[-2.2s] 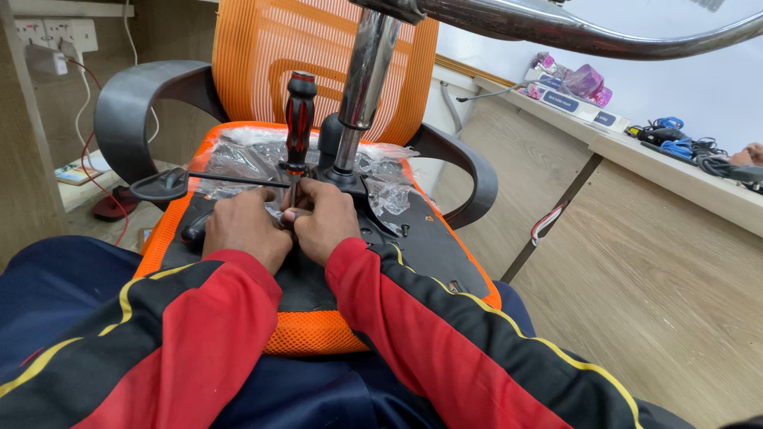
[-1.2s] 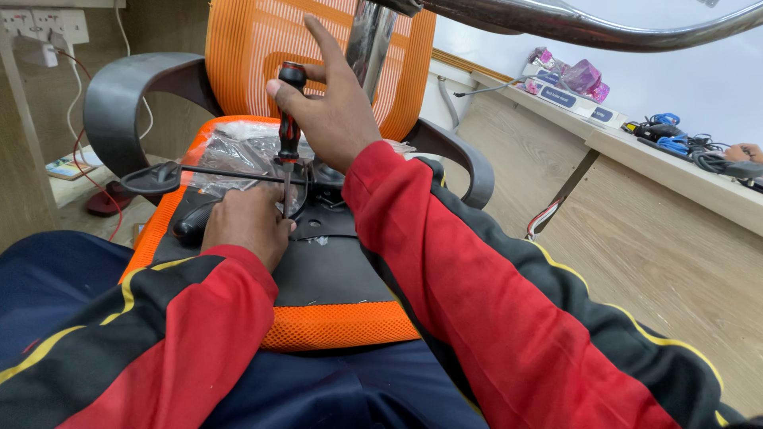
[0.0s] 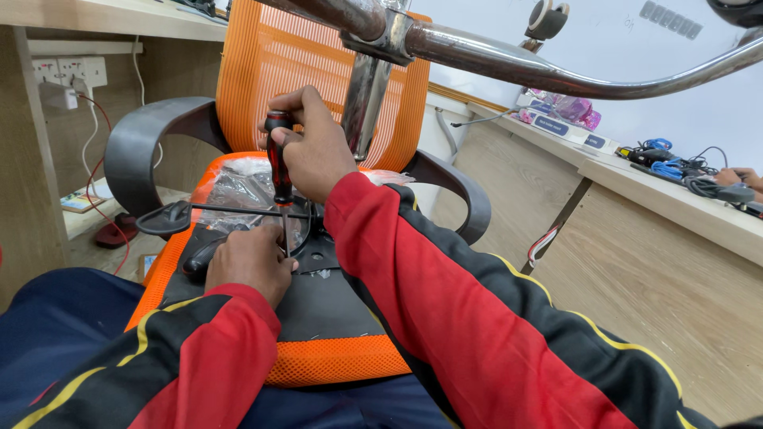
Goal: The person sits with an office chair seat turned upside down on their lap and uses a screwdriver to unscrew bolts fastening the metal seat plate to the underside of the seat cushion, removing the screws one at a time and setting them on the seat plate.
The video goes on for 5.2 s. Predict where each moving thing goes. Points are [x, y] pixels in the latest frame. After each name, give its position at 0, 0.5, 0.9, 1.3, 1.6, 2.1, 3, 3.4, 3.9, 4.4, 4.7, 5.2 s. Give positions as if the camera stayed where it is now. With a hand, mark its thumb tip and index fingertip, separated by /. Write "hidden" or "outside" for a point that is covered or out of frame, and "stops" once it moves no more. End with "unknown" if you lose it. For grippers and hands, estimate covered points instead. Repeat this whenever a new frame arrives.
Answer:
red and black screwdriver: [281, 185] [304, 187] [303, 188] [301, 187] [311, 185] [300, 182] [454, 239] [450, 230] [463, 232] [450, 227] [446, 221] [493, 260]
left hand: [293, 264]/[278, 251] [292, 264]/[287, 242] [295, 266]/[284, 251] [292, 266]/[288, 249] [293, 264]/[291, 247] [292, 258]/[276, 245] [329, 284]/[338, 265] [301, 266]/[313, 263] [298, 266]/[301, 262] [295, 266]/[298, 259] [293, 266]/[298, 258] [288, 259]/[297, 257]
right hand: [277, 133]/[276, 110] [286, 137]/[324, 118] [303, 148]/[321, 119] [302, 154]/[307, 111] [303, 184]/[334, 128] [290, 221]/[306, 194] [427, 241]/[434, 244] [413, 241]/[429, 239] [427, 244]/[442, 240] [418, 239]/[432, 236] [416, 240]/[429, 234] [457, 248]/[474, 253]

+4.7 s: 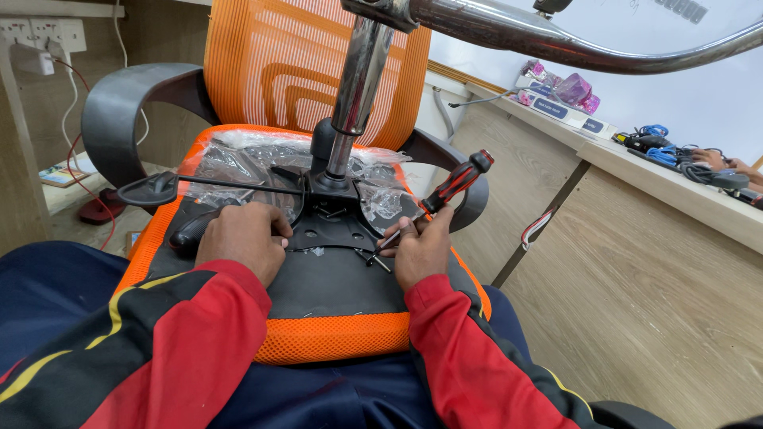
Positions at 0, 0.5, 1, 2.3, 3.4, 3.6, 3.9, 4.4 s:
red and black screwdriver: [438, 198] [485, 238] [443, 188] [438, 203] [399, 226] stops
large black-handled screwdriver: [203, 223] hidden hidden [216, 210] [254, 232] [304, 180] [313, 181] [348, 192]
left hand: [280, 243]/[285, 235] [275, 236]/[284, 233] [277, 235]/[288, 231] [260, 240]/[246, 215] [263, 198]/[269, 218] [218, 167]/[247, 178] [253, 240]/[257, 229] [270, 249]/[270, 236]
right hand: [407, 217]/[420, 211] [449, 226]/[466, 231] [412, 209]/[429, 206] [425, 225]/[429, 215] [295, 231]/[279, 212] [300, 193]/[298, 202] [286, 209]/[286, 204] [318, 211]/[324, 204]

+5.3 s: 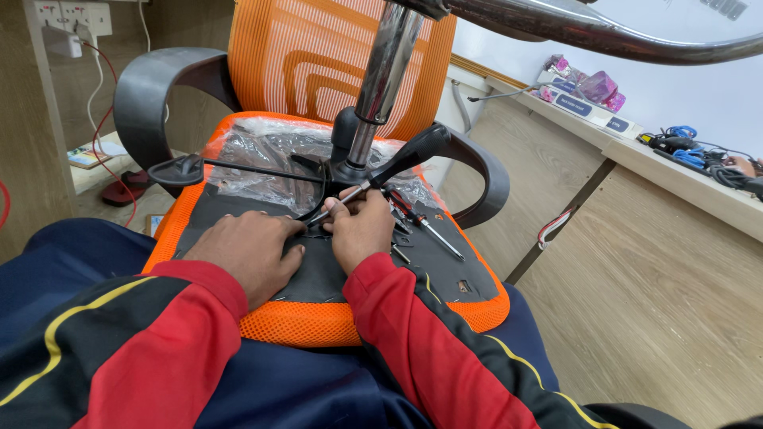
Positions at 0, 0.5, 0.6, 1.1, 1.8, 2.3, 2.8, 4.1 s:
large black-handled screwdriver: [376, 179] [387, 186] [386, 184] [358, 168] [363, 173] [365, 181] [349, 190] [328, 156]
left hand: [302, 251]/[300, 231] [272, 236]/[274, 229] [270, 237]/[273, 227] [294, 251]/[295, 224] [293, 243]/[297, 235] [338, 290]/[292, 235] [328, 278]/[291, 233] [303, 234]/[294, 228]
right hand: [330, 199]/[339, 197] [342, 193]/[352, 199] [339, 192]/[350, 197] [320, 196]/[329, 188] [326, 204]/[333, 191] [328, 201]/[334, 194] [331, 199]/[337, 192] [320, 149]/[343, 129]

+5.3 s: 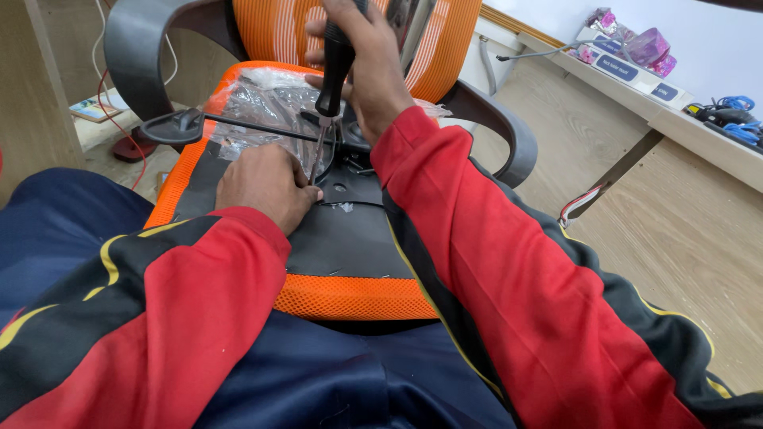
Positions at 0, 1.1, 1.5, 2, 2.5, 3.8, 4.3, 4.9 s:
large black-handled screwdriver: [329, 101] [329, 103] [359, 104] [375, 134] [335, 163] [328, 159] [337, 137] [331, 130]
left hand: [316, 197]/[301, 187] [312, 195]/[302, 184] [314, 197]/[302, 185] [340, 245]/[303, 195] [328, 237]/[304, 213] [336, 146]/[338, 134] [358, 116]/[358, 114] [354, 111]/[351, 117]
right hand: [342, 9]/[333, 20] [315, 12]/[360, 6] [342, 99]/[361, 79] [331, 174]/[339, 159] [327, 171]/[331, 166] [323, 178]/[323, 168] [327, 179]/[319, 167] [321, 180]/[323, 173]

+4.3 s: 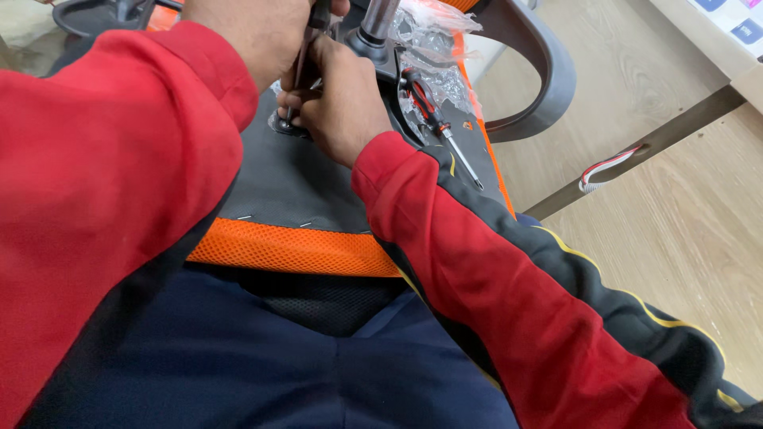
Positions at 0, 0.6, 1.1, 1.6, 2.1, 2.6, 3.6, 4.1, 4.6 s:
large black-handled screwdriver: [312, 30] [303, 17] [300, 14] [292, 57] [309, 18] [313, 21] [305, 28] [301, 31] [316, 10]
left hand: outside outside outside outside outside outside outside outside [353, 71]/[332, 43]
right hand: [300, 92]/[290, 74] [291, 93]/[292, 84] [281, 107]/[291, 94] [293, 102]/[285, 90] [295, 108]/[290, 92] [293, 107]/[292, 91] [295, 107]/[283, 74] outside outside

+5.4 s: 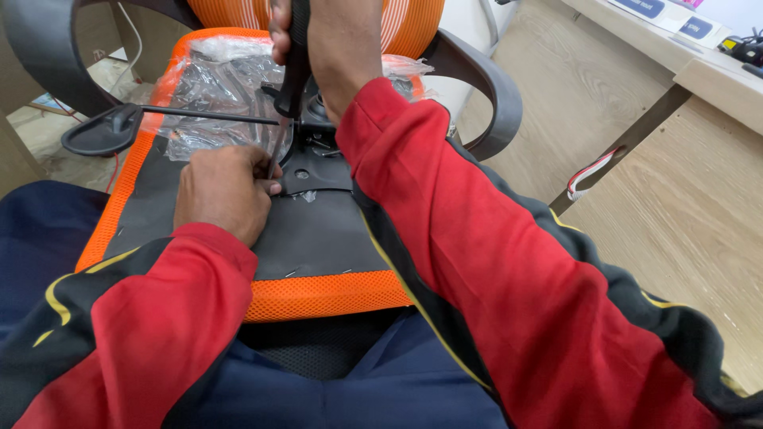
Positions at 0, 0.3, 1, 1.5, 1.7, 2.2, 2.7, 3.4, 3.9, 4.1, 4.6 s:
red and black screwdriver: [412, 175] [412, 175] [412, 175] [412, 175] [412, 175] [412, 175] [412, 175] [412, 175] [400, 171] [411, 170] [450, 157]
large black-handled screwdriver: [290, 98] [282, 95] [257, 104] [285, 98] [288, 97] [319, 130] [365, 215] [259, 192] [279, 194] [270, 199] [270, 199]
left hand: [271, 179]/[275, 170] [267, 178]/[271, 173] [270, 187]/[268, 172] [274, 186]/[272, 170] [274, 184]/[274, 171] [276, 186]/[275, 172] [283, 190]/[276, 179] [275, 193]/[265, 151] [309, 212]/[285, 148] [306, 215]/[272, 138] [213, 225]/[190, 159]
right hand: outside/[288, 15] outside/[286, 0] outside/[231, 10] outside/[272, 16] outside/[276, 15] [328, 42]/[330, 52] [393, 191]/[398, 192] [304, 187]/[308, 162] [409, 188]/[402, 177] [427, 176]/[421, 161] [436, 174]/[434, 153]

